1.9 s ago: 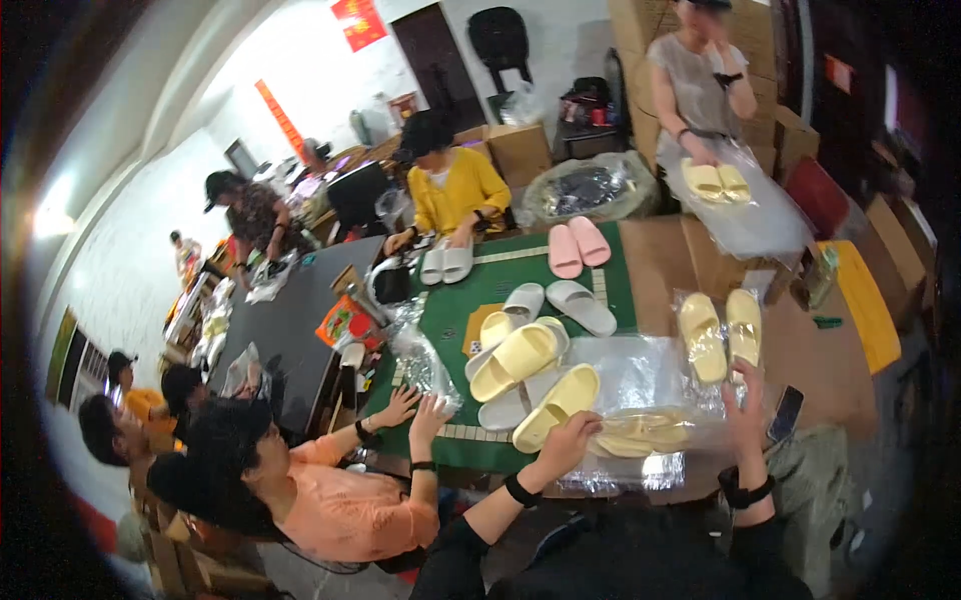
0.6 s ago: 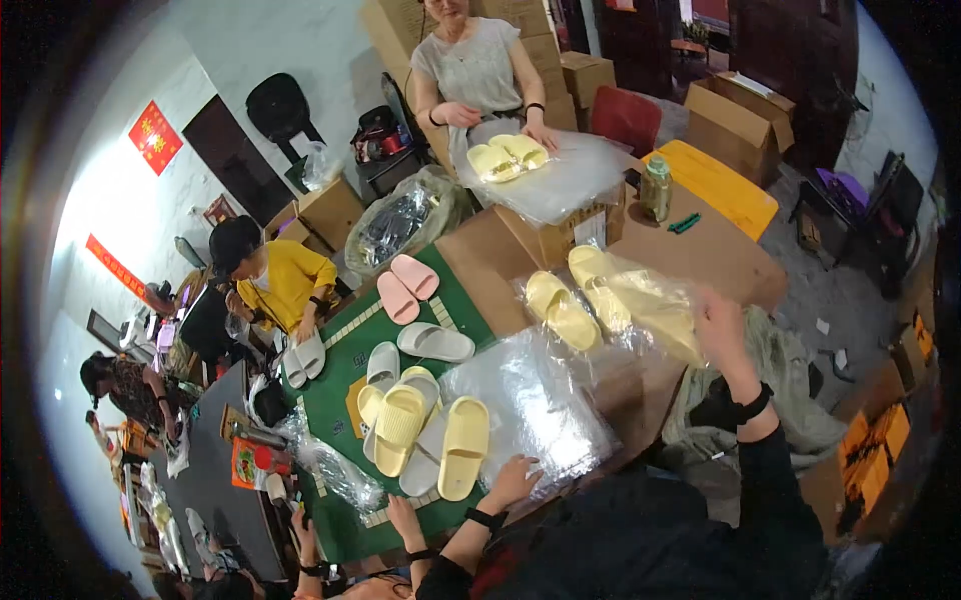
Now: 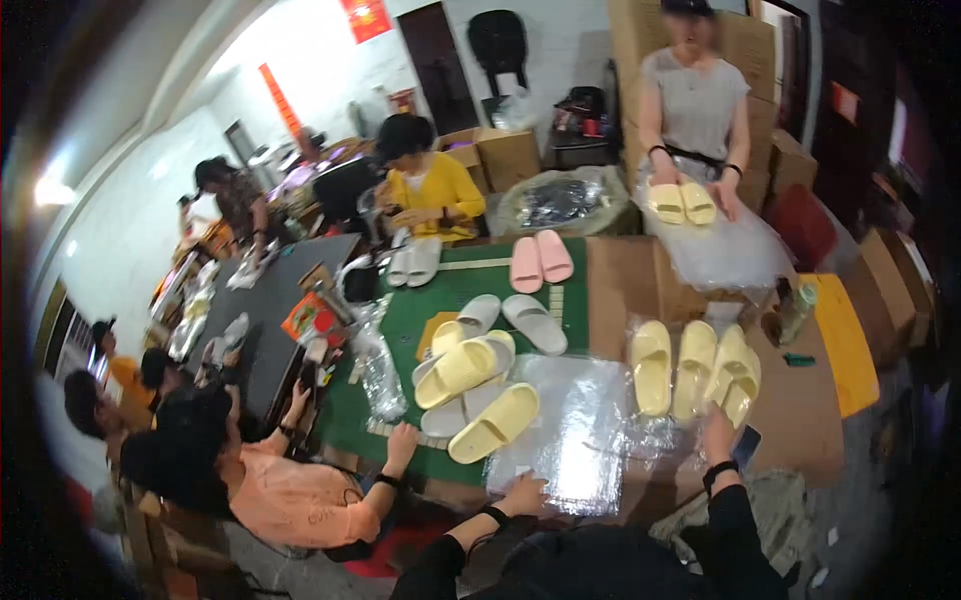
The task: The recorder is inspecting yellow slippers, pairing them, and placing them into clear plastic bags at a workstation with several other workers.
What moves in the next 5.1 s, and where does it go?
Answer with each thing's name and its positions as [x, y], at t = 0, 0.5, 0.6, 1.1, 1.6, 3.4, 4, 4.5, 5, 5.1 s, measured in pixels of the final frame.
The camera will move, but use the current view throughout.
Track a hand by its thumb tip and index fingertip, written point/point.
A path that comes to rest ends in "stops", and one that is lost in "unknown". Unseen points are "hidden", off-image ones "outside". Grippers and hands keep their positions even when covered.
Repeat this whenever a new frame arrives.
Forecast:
yellow slipper: [494, 423] [494, 423] [494, 423] [494, 423] [494, 423] [543, 454] [555, 455] [588, 492] [605, 512] [601, 513]
yellow slipper: [455, 372] [455, 372] [455, 372] [455, 372] [455, 372] [591, 441] [596, 435] [596, 464] [605, 480] [603, 482]
clear plastic bag: [568, 430] [568, 430] [568, 430] [568, 430] [568, 430] [568, 430] [568, 430] [568, 430] [547, 427] [544, 428]
left hand: [548, 497]/[546, 482] [545, 500]/[543, 486] [541, 498]/[540, 484] [524, 462]/[519, 438] [498, 420]/[470, 382] [521, 494]/[522, 476] [531, 507]/[540, 491] [541, 509]/[555, 486] [546, 493]/[555, 479] [547, 484]/[555, 474]
right hand: [710, 415]/[713, 406] [706, 420]/[723, 400] [695, 428]/[705, 397] [579, 489]/[576, 472] [571, 511]/[571, 499] [547, 479]/[552, 469] [565, 453]/[574, 450] [618, 483]/[614, 478] [639, 495]/[635, 488] [638, 497]/[633, 491]

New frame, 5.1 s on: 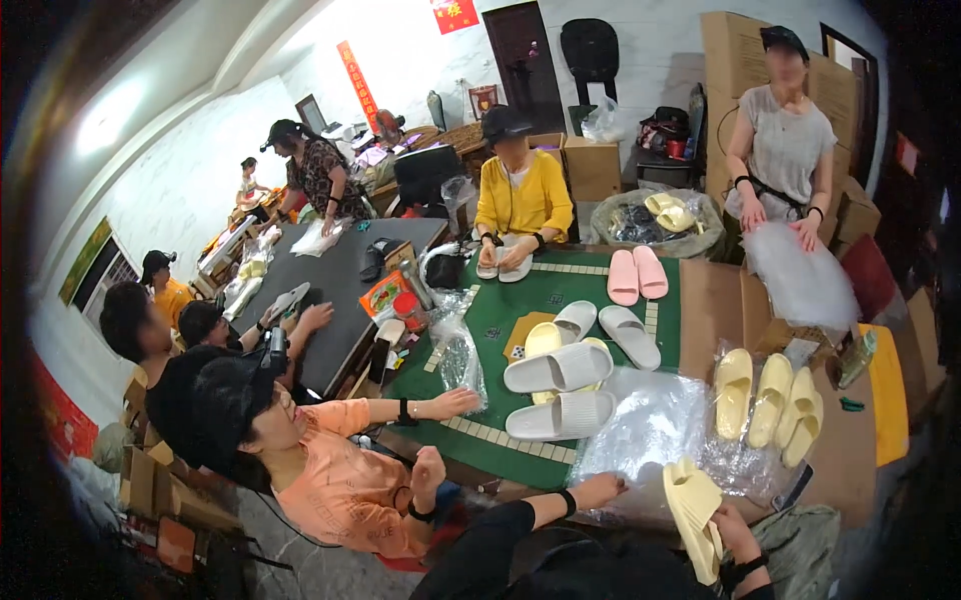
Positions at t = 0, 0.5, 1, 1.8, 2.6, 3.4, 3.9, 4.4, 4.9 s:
yellow slipper: [689, 523] [676, 532] [685, 517] [683, 510] [676, 401] [650, 437] [676, 452] [687, 431] [680, 428]
yellow slipper: [701, 492] [686, 512] [705, 481] [727, 466] [718, 395] [690, 402] [689, 430] [679, 413] [648, 403]
clear plastic bag: [640, 439] [651, 435] [653, 433] [666, 451] [696, 389] [670, 424] [690, 440] [691, 414] [686, 414]
left hand: [615, 497]/[624, 488] [632, 467]/[635, 464] [658, 447]/[659, 443] [685, 472]/[696, 447] [660, 469]/[682, 447] [654, 467]/[661, 454] [643, 431]/[644, 440] [624, 395]/[633, 379] [628, 403]/[631, 374]
right hand: [705, 515]/[700, 509] [682, 525]/[674, 524] [702, 503]/[699, 500] [690, 492]/[696, 483] [682, 446]/[690, 430] [668, 420]/[671, 412] [728, 447]/[750, 429] [729, 430]/[730, 416] [733, 463]/[766, 429]

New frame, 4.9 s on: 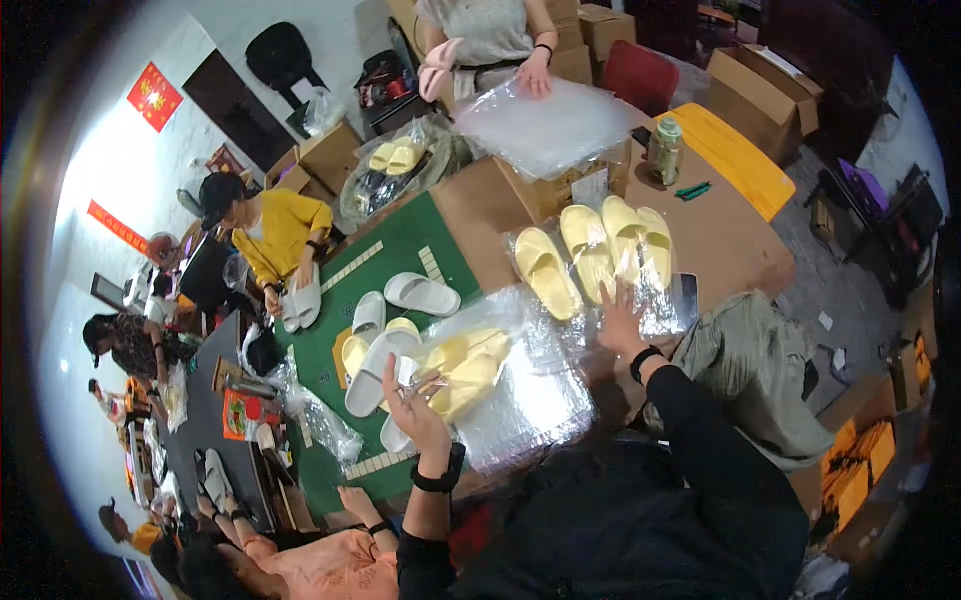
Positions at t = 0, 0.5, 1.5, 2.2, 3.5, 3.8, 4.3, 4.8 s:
bagged pair of yellow slippers: [638, 244] [638, 244] [530, 407] [559, 405] [578, 407] [573, 405] [576, 413] [702, 395]
bagged pair of yellow slippers: [568, 262] [568, 262] [476, 386] [500, 387] [493, 417] [489, 416] [508, 369] [707, 293]
yellow slipper: [468, 381] [522, 420] [445, 423] [488, 441] [472, 460] [466, 459] [488, 404] [712, 337]
yellow slipper: [455, 355] [529, 394] [452, 393] [485, 406] [463, 439] [458, 436] [471, 381] [734, 298]
clear plastic bag: [455, 371] [520, 410] [454, 406] [490, 423] [472, 443] [467, 442] [490, 390] [737, 334]
bagged pair of grey slippers: hidden hidden [581, 276] [581, 276] [506, 357] [505, 355] [522, 326] [804, 303]
left hand: [412, 388]/[396, 362] [458, 403]/[465, 391] [522, 408]/[517, 393] [490, 421]/[487, 413] [517, 419]/[513, 406] [508, 415]/[504, 401] [456, 439]/[455, 420] [564, 397]/[563, 363]
right hand: [598, 331]/[606, 282] [600, 315]/[596, 289] [511, 389]/[500, 381] [612, 365]/[606, 322] [527, 441]/[491, 393] [507, 408]/[488, 392] [544, 340]/[539, 323] [835, 357]/[837, 345]

